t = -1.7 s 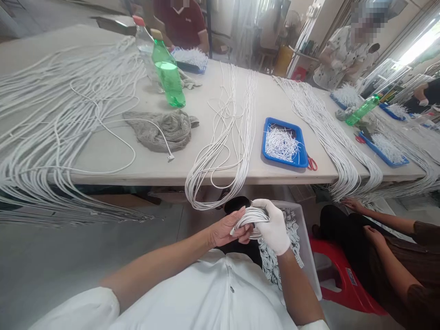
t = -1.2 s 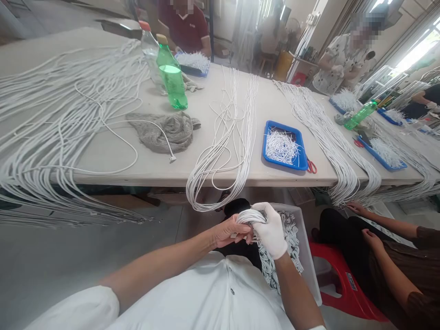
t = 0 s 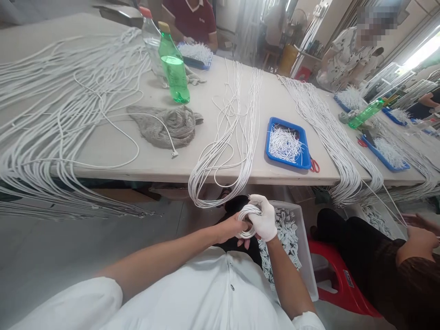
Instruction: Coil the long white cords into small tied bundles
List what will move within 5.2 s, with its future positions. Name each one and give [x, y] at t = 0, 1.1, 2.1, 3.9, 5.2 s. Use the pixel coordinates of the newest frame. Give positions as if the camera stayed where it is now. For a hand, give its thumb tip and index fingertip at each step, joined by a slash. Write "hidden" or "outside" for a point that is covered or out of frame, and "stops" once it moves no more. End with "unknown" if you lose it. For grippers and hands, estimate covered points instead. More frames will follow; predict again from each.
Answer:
coiled white cord: [247, 220] [239, 220] [240, 222] [236, 222] [235, 222]
left hand: [253, 229]/[257, 232] [253, 232]/[248, 231] [250, 232]/[246, 231] [248, 219]/[245, 226] [246, 220]/[244, 228]
right hand: [253, 213]/[250, 198] [249, 217]/[246, 206] [245, 216]/[248, 221] [235, 237]/[233, 237] [235, 242]/[236, 236]

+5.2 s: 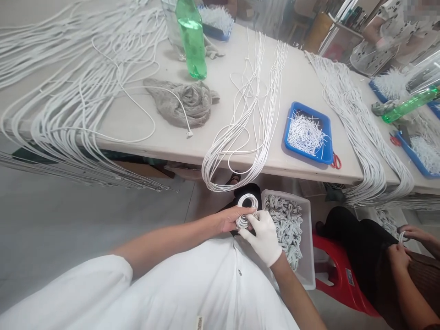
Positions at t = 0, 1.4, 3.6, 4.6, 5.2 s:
coiled white cord: [246, 210] [247, 225] [251, 208] [254, 213] [252, 215]
left hand: [258, 210]/[254, 216] [261, 242]/[261, 243] [262, 214]/[255, 215] [253, 227]/[252, 219] [250, 230]/[250, 221]
right hand: [244, 229]/[246, 224] [259, 213]/[248, 211] [255, 219]/[254, 214] [261, 212]/[258, 197] [259, 214]/[255, 201]

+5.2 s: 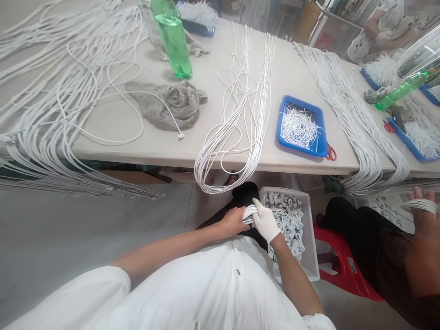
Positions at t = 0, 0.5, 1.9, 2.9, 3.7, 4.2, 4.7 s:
coiled white cord: [250, 214] [248, 216] [248, 223] [245, 210] [249, 217] [252, 213] [240, 200]
left hand: [249, 229]/[248, 220] [247, 229]/[247, 223] [263, 226]/[252, 227] [257, 215]/[250, 218] [254, 233]/[249, 227] [261, 225]/[253, 221] [251, 207]/[240, 207]
right hand: [256, 213]/[252, 199] [255, 215]/[246, 208] [260, 201]/[254, 209] [243, 227]/[243, 223] [256, 213]/[249, 207] [259, 206]/[251, 202] [314, 141]/[313, 143]

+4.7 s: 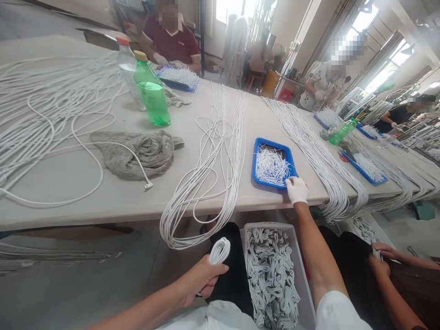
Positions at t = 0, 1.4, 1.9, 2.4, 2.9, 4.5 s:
coiled white cord: [217, 257] [227, 259] [248, 303] [231, 261] [234, 260] [239, 293]
white twist tie: hidden [245, 281] [243, 277] [241, 274] hidden [244, 305]
left hand: [230, 265]/[218, 266] [236, 272]/[231, 268] [248, 329]/[237, 315] [244, 265]/[236, 273] [246, 262]/[236, 272] [251, 290]/[239, 298]
right hand: [288, 179]/[288, 180] [259, 290]/[259, 301] [243, 274]/[246, 282] [244, 277]/[243, 287] [232, 279]/[237, 282] unknown

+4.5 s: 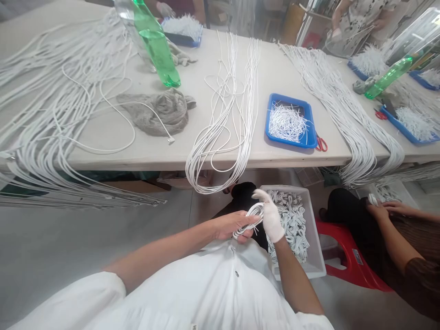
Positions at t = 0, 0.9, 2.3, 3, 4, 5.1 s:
coiled white cord: [250, 219] [245, 207] [249, 215] [248, 215] [239, 221] [247, 208]
left hand: [260, 217]/[250, 224] [255, 210]/[247, 217] [257, 220]/[248, 226] [252, 230]/[254, 218] [246, 212]/[239, 221] [250, 224]/[251, 215]

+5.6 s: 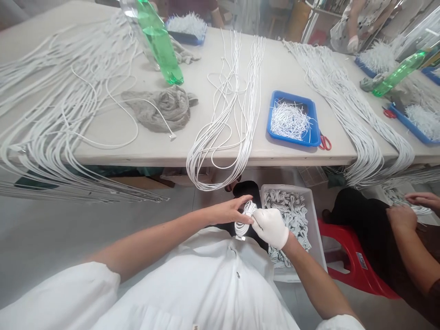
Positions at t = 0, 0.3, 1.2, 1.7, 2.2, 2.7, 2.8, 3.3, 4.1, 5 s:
coiled white cord: [245, 219] [242, 217] [228, 236] [235, 212] [235, 220] [243, 215] [243, 214] [242, 216] [237, 215] [238, 215]
left hand: [251, 224]/[257, 205] [257, 214]/[259, 213] [243, 218]/[251, 215] [238, 224]/[235, 223] [239, 230]/[239, 227] [237, 223]/[241, 218] [235, 220]/[239, 216] [233, 220]/[237, 217] [227, 217]/[232, 213] [231, 217]/[231, 218]
right hand: [253, 217]/[257, 223] [246, 223]/[243, 232] [236, 236]/[239, 246] [238, 218]/[239, 229] [243, 220]/[240, 220] [253, 208]/[255, 200] [254, 208]/[257, 199] [248, 212]/[251, 206] [248, 214]/[246, 209] [257, 209]/[253, 204]

